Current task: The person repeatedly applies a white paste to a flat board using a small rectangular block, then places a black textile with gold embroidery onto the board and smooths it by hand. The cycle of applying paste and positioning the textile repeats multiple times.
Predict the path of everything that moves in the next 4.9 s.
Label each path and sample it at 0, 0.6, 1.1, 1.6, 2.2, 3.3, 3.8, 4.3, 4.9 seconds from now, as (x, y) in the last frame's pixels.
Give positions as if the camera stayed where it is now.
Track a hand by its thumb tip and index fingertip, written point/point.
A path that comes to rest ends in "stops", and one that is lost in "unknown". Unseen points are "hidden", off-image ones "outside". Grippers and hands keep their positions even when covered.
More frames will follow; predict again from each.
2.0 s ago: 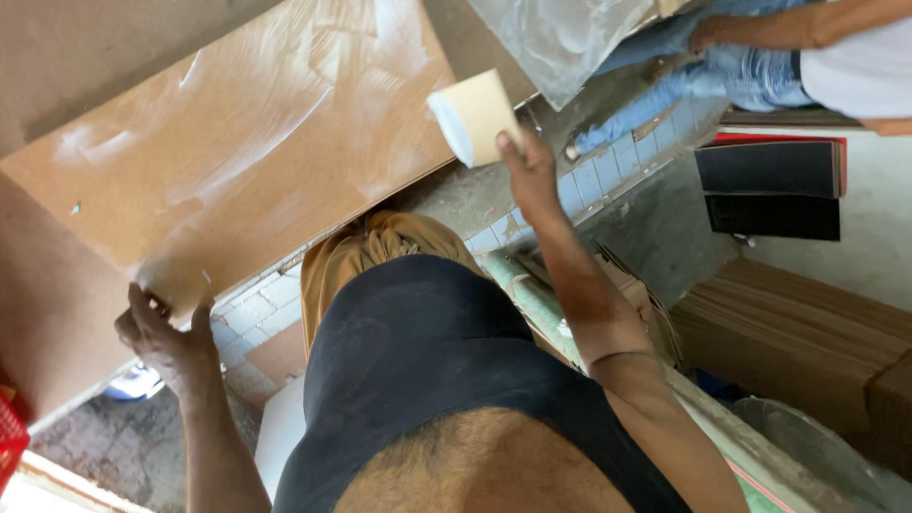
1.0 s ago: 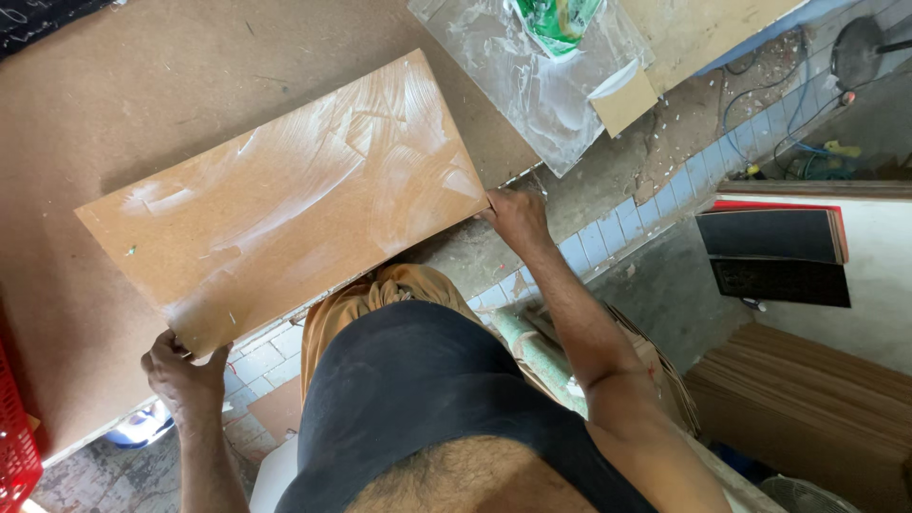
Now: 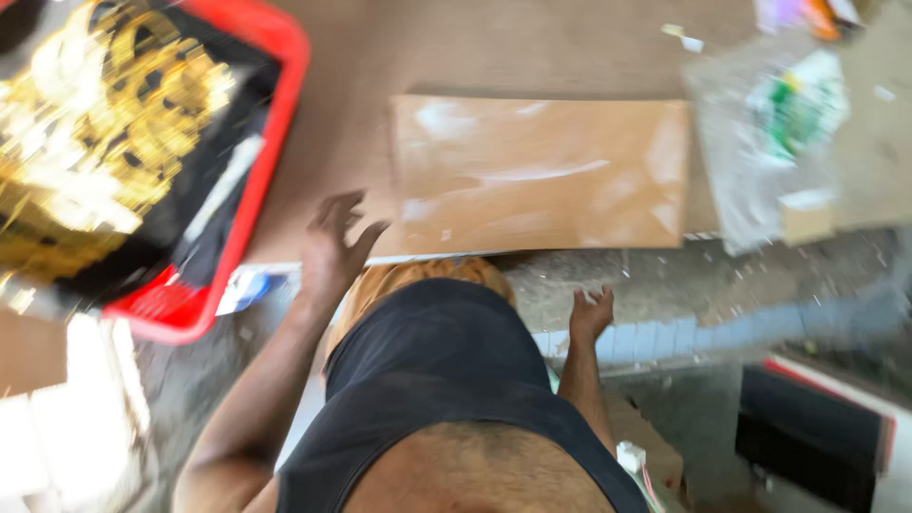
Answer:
black textile with gold embroidery: (93, 135) outside outside outside (63, 200) (547, 333) (529, 365) (492, 271) (425, 173)
left hand: (383, 227)/(360, 198) (209, 105)/(178, 82) unknown
right hand: (576, 287)/(608, 280) (481, 342)/(494, 341) (512, 340)/(522, 341) (375, 215)/(380, 193) (318, 108)/(317, 94) (693, 317)/(692, 304) (727, 305)/(727, 294) (710, 284)/(718, 278) (632, 117)/(633, 118)

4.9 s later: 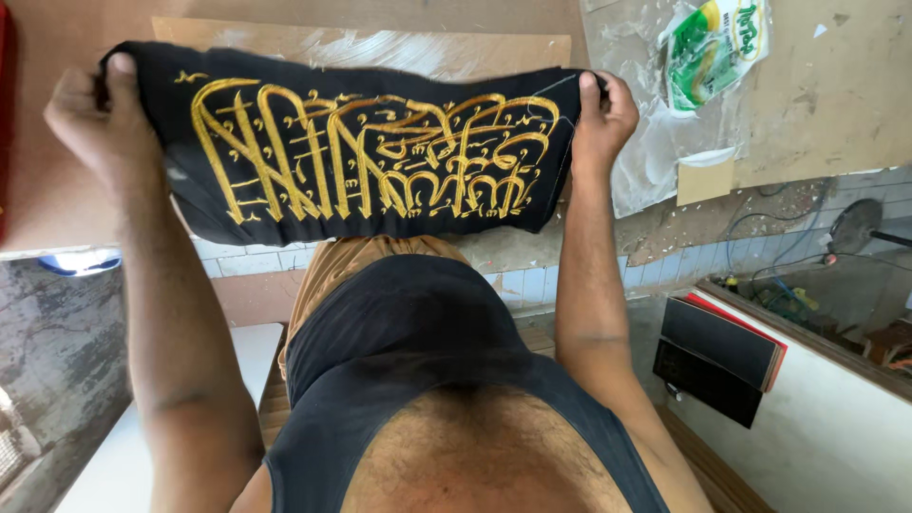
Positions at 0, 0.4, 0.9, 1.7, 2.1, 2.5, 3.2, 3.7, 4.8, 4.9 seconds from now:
black textile with gold embroidery: (363, 150) (386, 120) (376, 118) (395, 122) (398, 113) (393, 117) (392, 115) (386, 112) (386, 83) (387, 86)
left hand: (126, 71)/(126, 77) (173, 36)/(169, 26) (174, 28)/(167, 14) (198, 120)/(200, 117) (193, 140)/(202, 161) (198, 142)/(204, 164) (204, 146)/(207, 171) (166, 35)/(174, 61) (309, 65)/(230, 3) (306, 65)/(227, 1)
right hand: (588, 78)/(589, 79) (588, 37)/(594, 33) (591, 38)/(598, 33) (581, 126)/(573, 138) (579, 137)/(578, 144) (580, 144)/(580, 151) (584, 142)/(581, 151) (594, 49)/(591, 73) (513, 72)/(565, 15) (513, 70)/(566, 16)

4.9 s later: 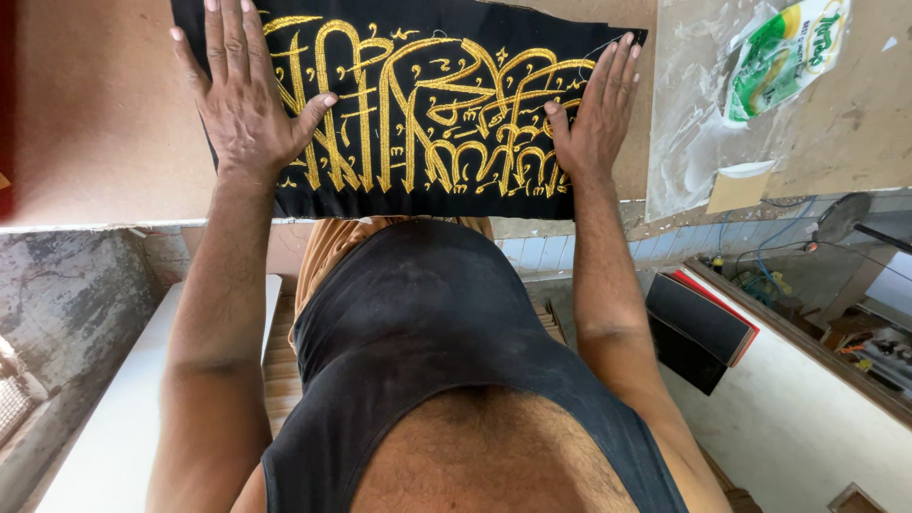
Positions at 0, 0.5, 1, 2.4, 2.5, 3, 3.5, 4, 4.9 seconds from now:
black textile with gold embroidery: (416, 108) (430, 105) (432, 106) (429, 111) (432, 113) (435, 117) (450, 114) stops
left hand: (332, 90)/outside (323, 87)/outside (325, 94)/outside (320, 74)/outside (324, 64)/outside (341, 83)/outside (347, 129)/(267, 59) (348, 160)/(269, 88) (358, 149)/(269, 72)
right hand: (551, 96)/(615, 44) (554, 101)/(615, 48) (555, 102)/(618, 48) (572, 91)/(648, 54) (571, 89)/(645, 56) (569, 101)/(643, 50) (579, 139)/(640, 102) (564, 166)/(629, 116) (529, 85)/(614, 29)

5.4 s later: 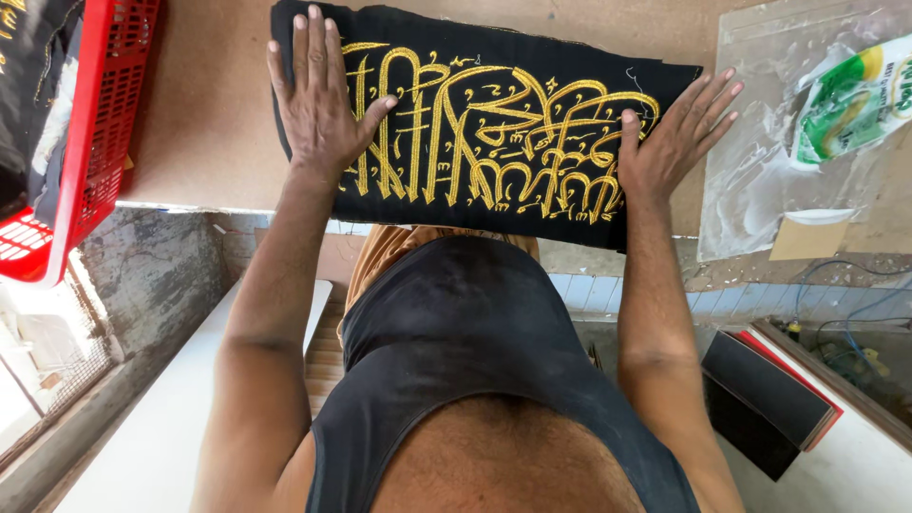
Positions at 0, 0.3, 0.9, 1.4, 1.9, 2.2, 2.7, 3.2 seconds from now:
black textile with gold embroidery: (477, 131) (490, 124) (492, 128) (493, 123) (488, 124) (476, 122) (498, 159) (490, 161)
left hand: (399, 96)/(326, 22) (398, 100)/(317, 22) (416, 94)/(331, 17) (418, 83)/(335, 17) (365, 103)/(321, 51) (356, 99)/(315, 61) (575, 200)/(557, 135) (264, 192)/(233, 179)
right hand: (632, 108)/(709, 78) (642, 109)/(721, 78) (650, 96)/(727, 71) (565, 116)/(638, 65) (635, 149)/(709, 123) (637, 260)/(696, 242) (565, 192)/(624, 155) (560, 199)/(620, 161)

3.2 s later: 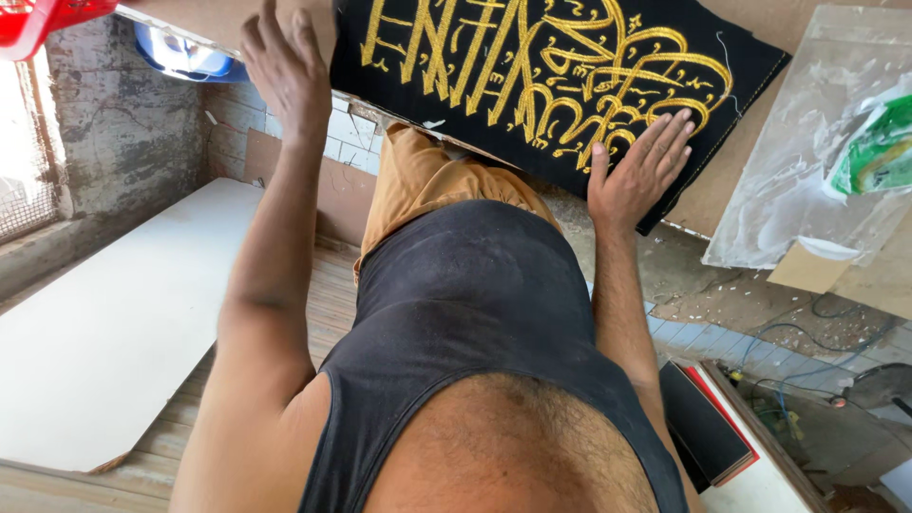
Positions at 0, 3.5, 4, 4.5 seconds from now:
black textile with gold embroidery: (542, 78) (526, 64) (515, 83) (596, 105)
right hand: (599, 141)/(672, 116) (671, 59)/(742, 54) (654, 92)/(720, 83) (726, 119)/(818, 115)

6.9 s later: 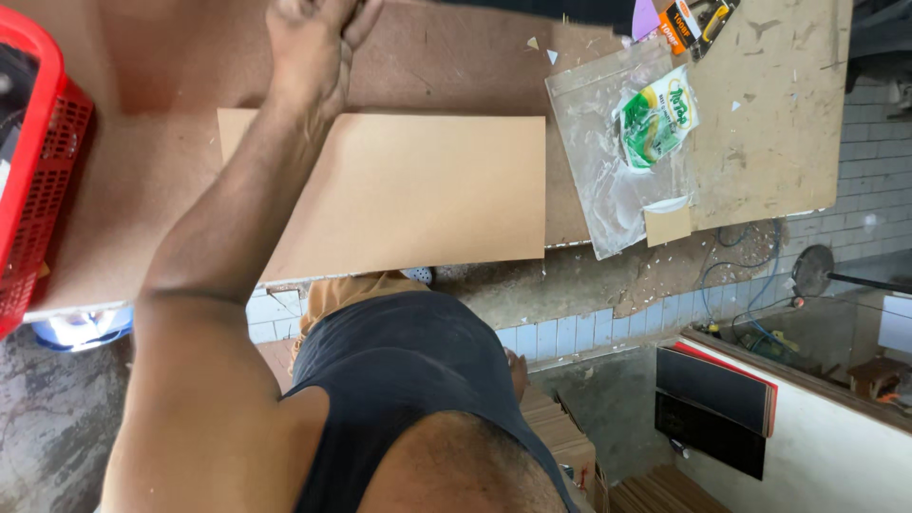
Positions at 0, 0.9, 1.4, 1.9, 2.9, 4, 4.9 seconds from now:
small rectangular spreader block: (667, 221) (667, 221) (667, 221) (654, 235) (630, 226) (591, 267) (543, 219)
flat brown board: (392, 192) (392, 192) (416, 230) (398, 206) (500, 213) (493, 240) (528, 230)
right hand: (504, 341)/(511, 342) (489, 375)/(505, 380) (652, 304)/(649, 305) (686, 243)/(684, 235) (687, 235)/(684, 223) (640, 292)/(632, 280) (548, 255)/(558, 236)

